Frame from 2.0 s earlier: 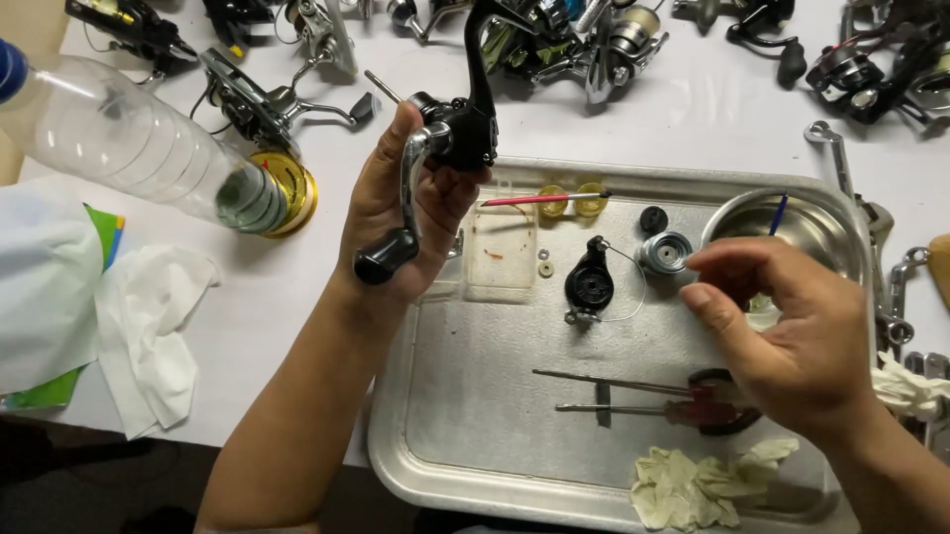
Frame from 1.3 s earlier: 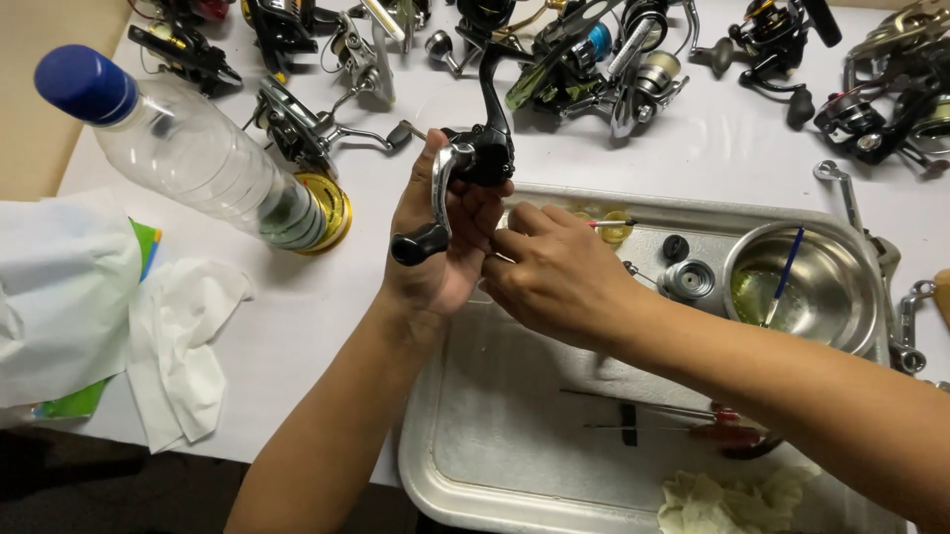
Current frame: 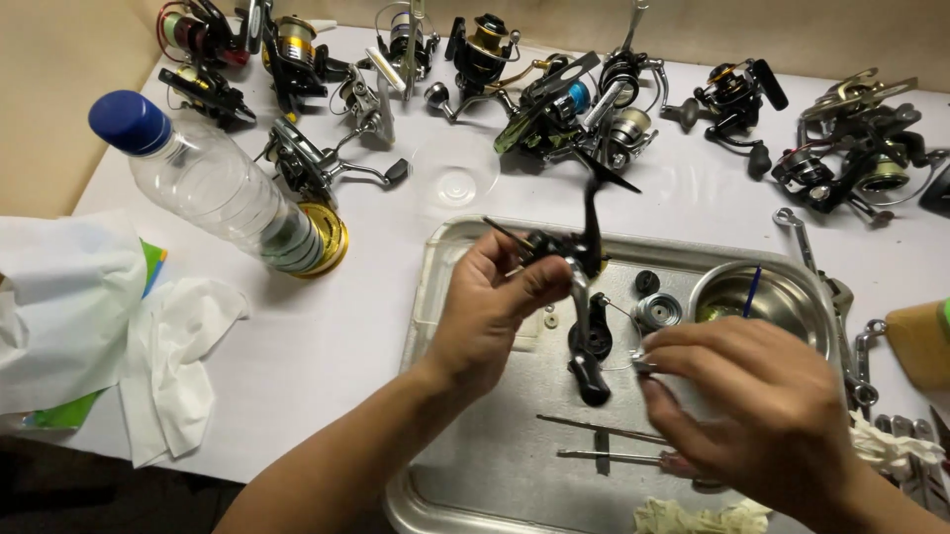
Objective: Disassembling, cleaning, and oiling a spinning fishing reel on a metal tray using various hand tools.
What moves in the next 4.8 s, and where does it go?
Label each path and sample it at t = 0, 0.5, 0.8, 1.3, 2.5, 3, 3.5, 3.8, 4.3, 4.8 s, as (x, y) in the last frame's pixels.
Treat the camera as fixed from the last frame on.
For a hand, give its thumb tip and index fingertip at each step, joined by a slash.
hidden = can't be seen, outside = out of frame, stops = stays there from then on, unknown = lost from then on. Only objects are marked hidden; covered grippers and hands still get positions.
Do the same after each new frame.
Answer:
black fishing reel body with crank handle: (572, 255) (645, 326) (649, 342) (643, 347) (638, 354) (635, 353) (636, 353) (634, 351) (637, 345) (630, 340)
small chrome reel cover: (643, 360) (795, 357) (815, 376) (797, 389) (806, 405) (808, 411) (809, 413) (808, 415) (785, 397) (719, 375)
left hand: (558, 270)/(546, 251) (656, 359)/(625, 326) (663, 380)/(646, 330) (655, 385)/(637, 330) (655, 388)/(637, 337) (655, 386)/(635, 338) (655, 384)/(636, 338) (654, 381)/(634, 335) (618, 332)/(598, 322) (605, 318)/(597, 325)
right hand: (640, 381)/(647, 369) (792, 370)/(801, 363) (809, 386)/(824, 376) (781, 390)/(798, 385) (797, 417)/(817, 398) (803, 429)/(821, 407) (804, 424)/(826, 405) (804, 429)/(821, 410) (797, 422)/(800, 402) (732, 390)/(726, 385)

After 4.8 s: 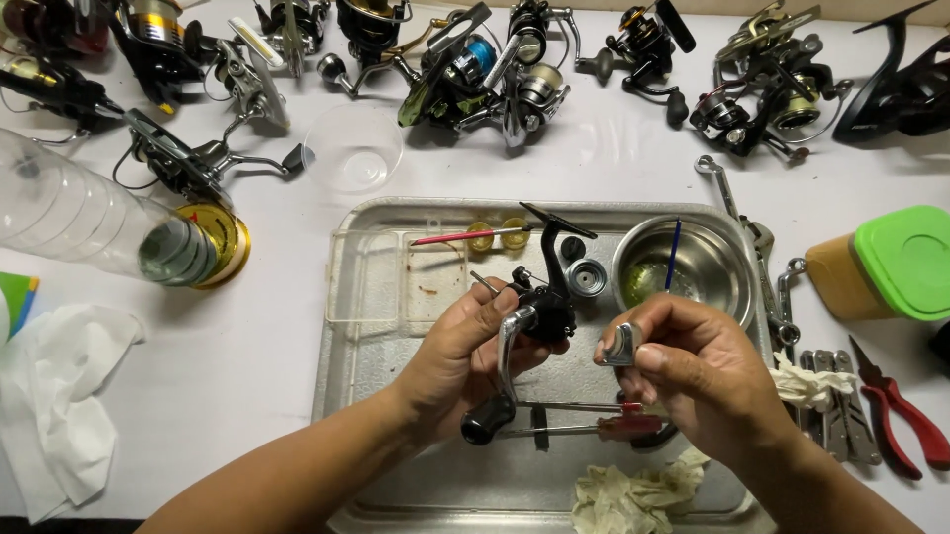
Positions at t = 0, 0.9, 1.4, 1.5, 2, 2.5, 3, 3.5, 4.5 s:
black fishing reel body with crank handle: (545, 314) (547, 314) (547, 314) (547, 315) (549, 318) (536, 312) (515, 295) (505, 275) (580, 359)
small chrome reel cover: (620, 346) (625, 335) (604, 347) (605, 350) (606, 362) (607, 359) (622, 328) (578, 391) hidden
left hand: (514, 295)/(512, 302) (515, 302)/(509, 300) (519, 299)/(509, 302) (519, 302)/(509, 302) (517, 304)/(513, 300) (504, 292)/(531, 300) (504, 297)/(497, 257) (481, 272)/(482, 264) (556, 364)/(551, 332)
right hand: (638, 358)/(636, 352) (639, 349)/(638, 333) (599, 363)/(600, 340) (606, 361)/(598, 339) (622, 365)/(612, 360) (615, 359)/(617, 350) (622, 329)/(620, 317) (586, 386)/(589, 378) (585, 391)/(597, 337)

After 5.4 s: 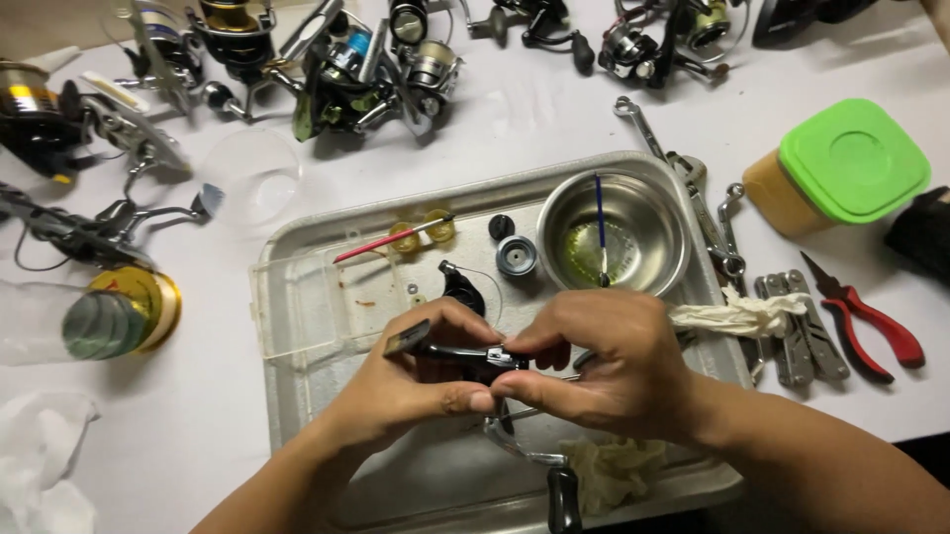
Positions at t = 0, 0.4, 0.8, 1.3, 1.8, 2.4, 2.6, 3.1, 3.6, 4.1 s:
black fishing reel body with crank handle: (482, 363) (469, 377) (471, 384) (454, 361) (379, 333) (371, 344) (365, 353) (284, 324) (289, 316) (301, 314)
small chrome reel cover: hidden hidden hidden (511, 373) (511, 373) (534, 378) (542, 429) (464, 453) stops
red-handled screwdriver: (523, 388) (523, 388) (523, 388) (523, 388) (523, 388) (523, 388) (523, 388) (523, 388) (500, 408) (536, 358)
pink-handled screwdriver: (553, 400) (553, 400) (553, 400) (553, 400) (553, 400) (553, 400) (553, 400) (540, 408) (533, 407) (598, 378)
left hand: (495, 399)/(489, 346) (484, 408)/(477, 350) (470, 412)/(476, 355) (446, 381)/(455, 341) (349, 344)/(384, 300) (344, 360)/(381, 320) (337, 366)/(374, 323) (245, 348)/(292, 298) (254, 335)/(290, 287) (267, 334)/(302, 287)
right hand: (497, 385)/(518, 353) (487, 408)/(508, 371) (497, 415)/(491, 372) (575, 337)/(538, 349) (536, 363)/(516, 356) (545, 372)/(541, 365) (556, 434)/(553, 425) (550, 409)/(541, 388) (552, 403)/(558, 383) (600, 374)/(593, 352)

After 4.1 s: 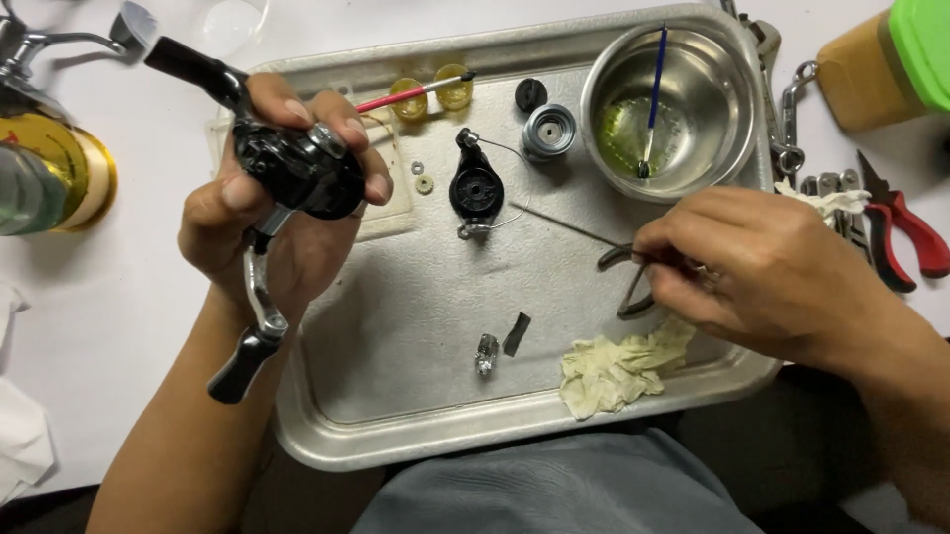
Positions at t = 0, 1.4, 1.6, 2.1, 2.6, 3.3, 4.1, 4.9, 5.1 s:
black fishing reel body with crank handle: (297, 169) (70, 162) (57, 150) (108, 142) (181, 154) (234, 160) (255, 165) (303, 189) (307, 193)
red-handled screwdriver: (609, 242) (545, 309) (585, 277) stops
pink-handled screwdriver: (638, 277) (554, 312) (600, 283) stops
black reel rotor with wire bail: (477, 190) (477, 190) (477, 190) (473, 148) (471, 132) stops
silver reel spool: (549, 131) (549, 131) (549, 131) (532, 144) (542, 131) stops
steel bowl with blue brush: (669, 110) (669, 110) (669, 110) (669, 110) (669, 110) (716, 65) hidden (655, 115) (654, 113)
left hand: (251, 192)/(296, 131) (8, 202)/(52, 114) outside/(33, 98) (42, 178)/(92, 97) (119, 186)/(173, 118) (183, 194)/(229, 126) (211, 200)/(252, 133) (268, 214)/(301, 150) (277, 214)/(304, 155)
right hand: (649, 271)/(643, 246) (571, 316)/(606, 303) (565, 271)/(574, 250) (533, 139)/(531, 154) (624, 97)/outside (669, 199)/outside unknown

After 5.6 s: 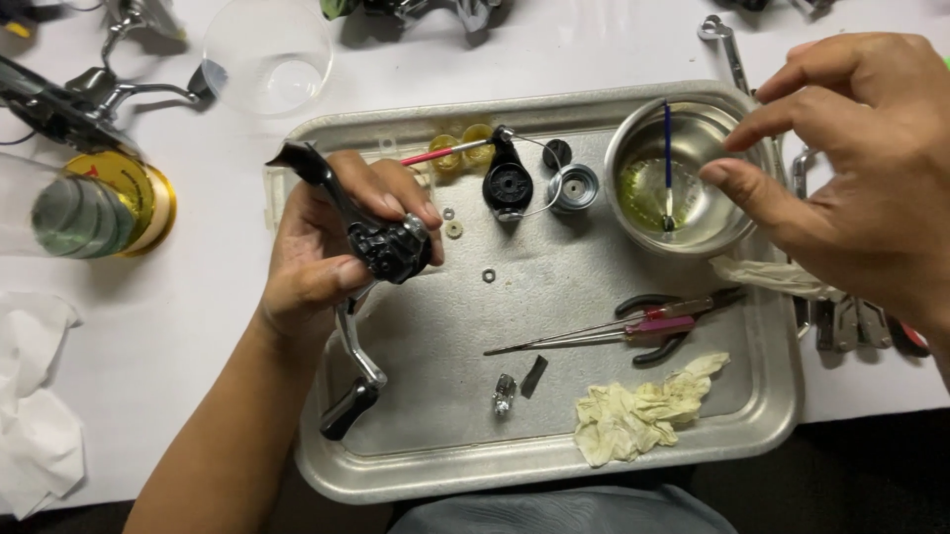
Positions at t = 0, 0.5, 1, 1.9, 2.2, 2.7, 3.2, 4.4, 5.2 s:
black fishing reel body with crank handle: (389, 246) (387, 250) (404, 255) (410, 249) (409, 248) (414, 254) (424, 260) (468, 350) (474, 337)
silver reel spool: (573, 187) (573, 187) (573, 187) (573, 187) (573, 187) (574, 205) (585, 255) (631, 329) (607, 338)
left hand: (359, 269)/(385, 215) (359, 274)/(388, 219) (382, 277)/(404, 223) (388, 274)/(410, 223) (392, 268)/(412, 218) (397, 276)/(415, 227) (407, 283)/(426, 234) (465, 369)/(477, 335) (466, 355)/(487, 310)
right hand: (700, 168)/(743, 135) (753, 132)/(770, 129) (852, 107)/(883, 56) (657, 224)/(670, 164) (575, 245)/(592, 148) (569, 237)/(580, 168) (585, 295)/(590, 223) (640, 352)/(648, 312) (611, 370)/(625, 321)

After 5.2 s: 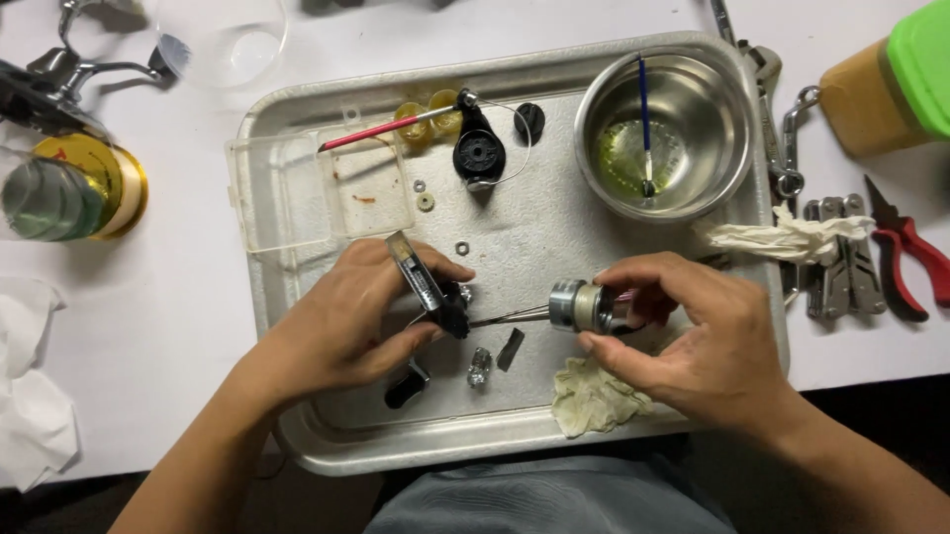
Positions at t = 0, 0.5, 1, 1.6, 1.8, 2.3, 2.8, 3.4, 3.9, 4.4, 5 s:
black-handled pliers: (657, 287) (657, 287) (657, 287) (657, 287) (657, 287) (657, 287) (668, 289) (675, 293) (729, 315) (789, 317) (725, 399)
silver reel spool: (582, 307) (587, 364) (549, 368) (483, 362) (485, 363) (491, 376) (505, 383) (521, 395) (501, 389) (499, 392) (516, 383)
left hand: (436, 327)/(456, 280) (390, 334)/(373, 267) (526, 405)/(523, 337) (473, 394)/(468, 329) (476, 396)/(469, 332) (488, 410)/(479, 344) (503, 414)/(496, 356) (515, 424)/(518, 364) (500, 417)/(505, 358) (495, 414)/(504, 362) (518, 415)/(501, 345)
right hand: (585, 340)/(599, 288) (584, 401)/(609, 344) (561, 422)/(571, 337) (699, 329)/(698, 287) (882, 259)/(891, 238) (895, 258)/(880, 246) (755, 273)/(744, 258) (742, 279)/(735, 277) (749, 331)/(751, 312) (846, 315)/(838, 295) (700, 392)/(632, 295)

